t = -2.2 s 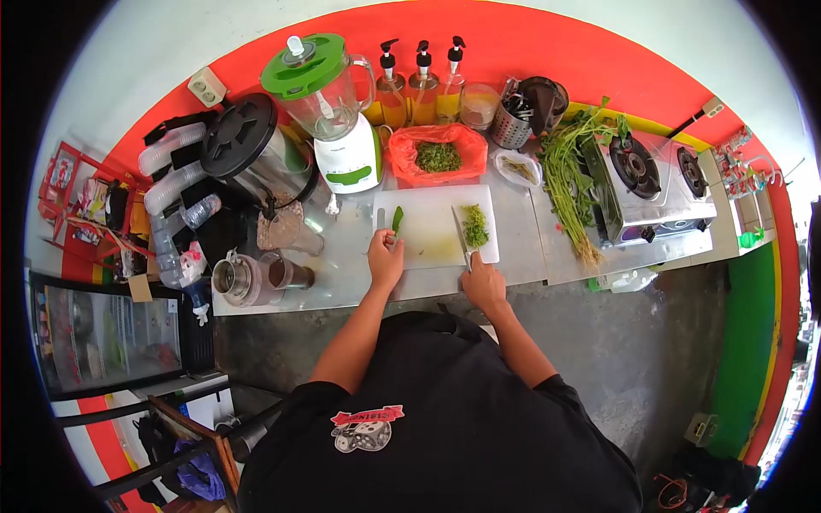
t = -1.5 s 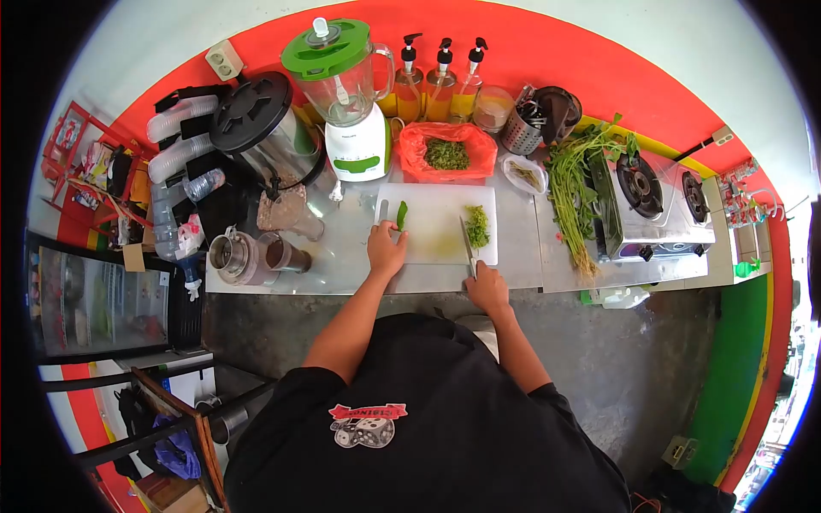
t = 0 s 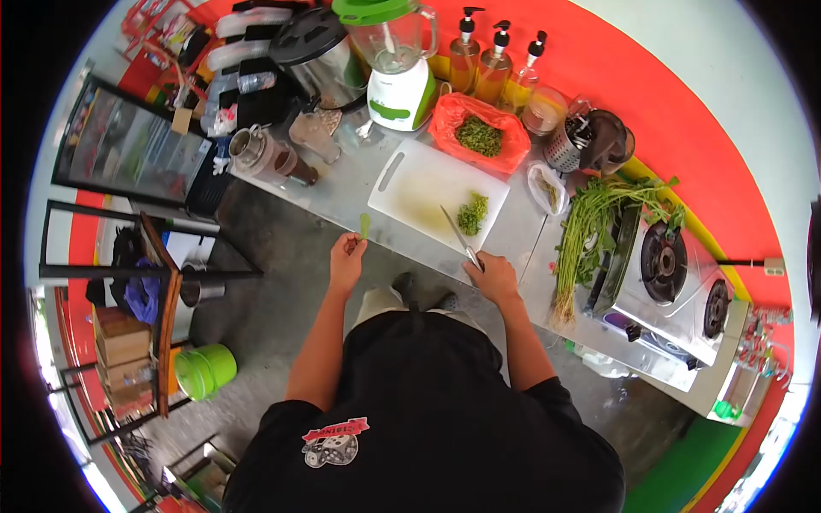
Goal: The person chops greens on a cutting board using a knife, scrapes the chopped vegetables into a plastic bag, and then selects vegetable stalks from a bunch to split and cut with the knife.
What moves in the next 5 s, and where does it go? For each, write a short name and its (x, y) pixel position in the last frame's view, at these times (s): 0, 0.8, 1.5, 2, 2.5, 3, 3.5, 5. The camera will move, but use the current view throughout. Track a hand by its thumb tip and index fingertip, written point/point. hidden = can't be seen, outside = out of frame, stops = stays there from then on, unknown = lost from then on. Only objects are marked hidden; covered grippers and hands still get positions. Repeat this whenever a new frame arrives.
kitchen knife: (460, 237) (464, 229) (448, 216) (449, 225) (449, 231) (443, 238) (443, 228) (443, 218)
green leaf: (364, 226) (407, 202) (434, 208) (434, 211) (430, 214) stops
left hand: (364, 241)/(362, 240) (400, 213)/(399, 206) (422, 210)/(421, 208) (417, 213)/(417, 210) (405, 218)/(418, 205) (412, 223)/(433, 212) stops
right hand: (468, 266)/(479, 267) (463, 258)/(474, 260) (448, 243)/(458, 239) (447, 252)/(459, 250) (447, 264)/(459, 256) (442, 268)/(453, 257) (431, 255)/(447, 253) (440, 251)/(447, 248)

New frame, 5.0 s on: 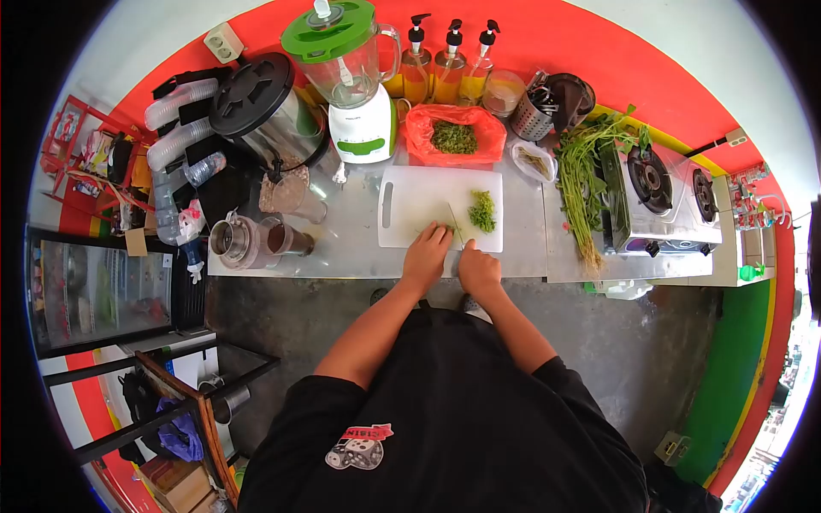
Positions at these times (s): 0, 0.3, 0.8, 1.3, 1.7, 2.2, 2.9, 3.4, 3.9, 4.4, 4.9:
green leaf: (453, 231) (452, 231) (450, 230) (449, 230) (449, 231) (448, 231) (444, 231) (441, 235) stops
left hand: (437, 250)/(450, 230) (440, 245)/(451, 232) (440, 249)/(451, 232) (440, 256)/(451, 230) (439, 256)/(449, 230) (439, 254)/(447, 232) (443, 235)/(446, 230) stops

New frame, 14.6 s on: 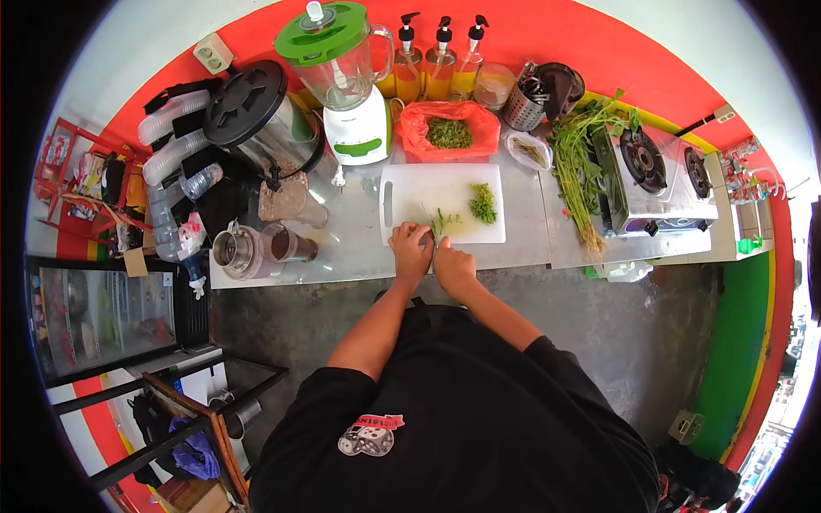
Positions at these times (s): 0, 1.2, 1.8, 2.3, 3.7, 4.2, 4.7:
kitchen knife: (431, 228) (431, 230) (429, 227) (429, 231) (430, 237) (427, 229) (473, 214)
left hand: (430, 238)/(429, 230) (426, 238)/(427, 231) (426, 237)/(426, 233) (425, 237)/(425, 233) (424, 238)/(423, 233) (411, 243)/(415, 238) (411, 243)/(413, 240)
right hand: (442, 261)/(448, 250) (441, 260)/(447, 251) (442, 258)/(447, 245) (441, 262)/(445, 249) (442, 268)/(447, 253) (447, 261)/(450, 248) (487, 240)/(493, 231)

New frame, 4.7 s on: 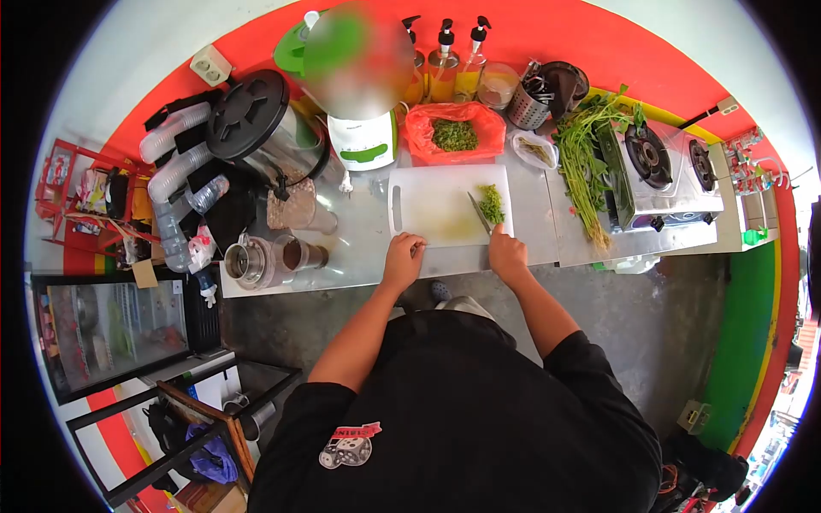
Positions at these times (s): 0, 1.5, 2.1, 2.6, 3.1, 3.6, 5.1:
kitchen knife: (481, 215) (477, 224) (467, 228) (467, 233) (465, 230) stops
green leaf: (421, 245) (456, 227) stops
left hand: (422, 247)/(423, 244) (455, 229)/(459, 225) (455, 232)/(458, 227) (454, 237)/(458, 230) stops
right hand: (496, 241)/(501, 231) (479, 251)/(489, 247) (470, 252)/(479, 254) (467, 257)/(478, 256) (471, 257)/(476, 252) stops

